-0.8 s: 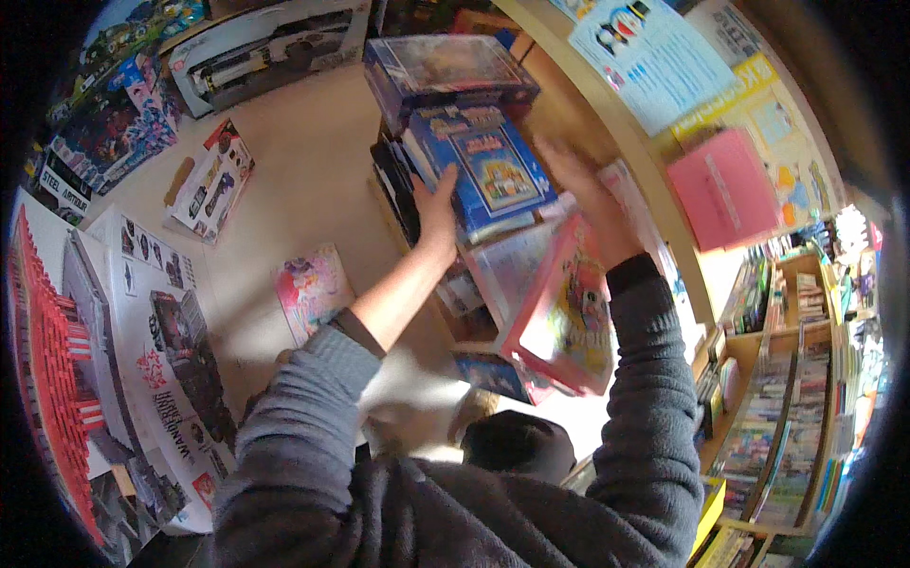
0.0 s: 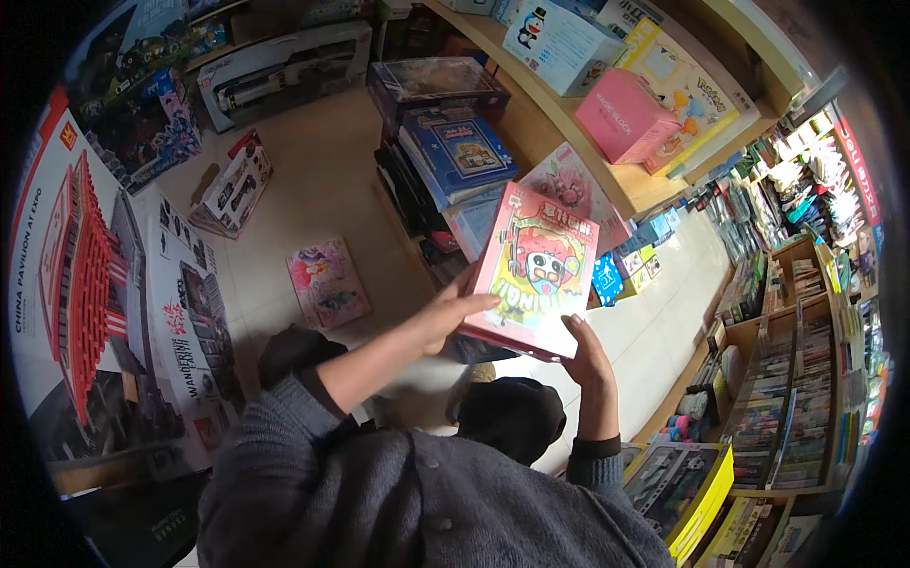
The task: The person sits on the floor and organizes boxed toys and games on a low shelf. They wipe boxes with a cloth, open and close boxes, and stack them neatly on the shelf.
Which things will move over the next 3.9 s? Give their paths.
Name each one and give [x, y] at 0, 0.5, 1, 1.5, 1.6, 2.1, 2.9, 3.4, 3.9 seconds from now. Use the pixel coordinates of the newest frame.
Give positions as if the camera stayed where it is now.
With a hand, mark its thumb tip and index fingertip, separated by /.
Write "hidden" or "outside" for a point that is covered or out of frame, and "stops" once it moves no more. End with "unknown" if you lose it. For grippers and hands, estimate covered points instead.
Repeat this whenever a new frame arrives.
pink cartoon toy box: [535, 271] [499, 177] [460, 95] [511, 113] [513, 113] [512, 120] [509, 107] stops
blue cartoon toy box: [458, 151] [458, 151] [458, 151] [458, 151] [458, 151] [458, 151] [453, 147] [497, 109] [501, 123]
left hand: [500, 297]/[489, 263] [417, 224]/[430, 227] [417, 243]/[420, 243] [395, 236]/[398, 234] [392, 236]/[395, 234] [384, 236]/[388, 235] [445, 176]/[428, 175] [449, 228]/[431, 211] [424, 258]/[420, 246]
right hand: [573, 318]/[557, 308] [521, 250]/[562, 180] [500, 133]/[488, 88] [534, 128]/[548, 89] [536, 128]/[548, 90] [536, 135]/[544, 100] [493, 158]/[511, 162] [530, 117]/[546, 105] [526, 136]/[529, 111]

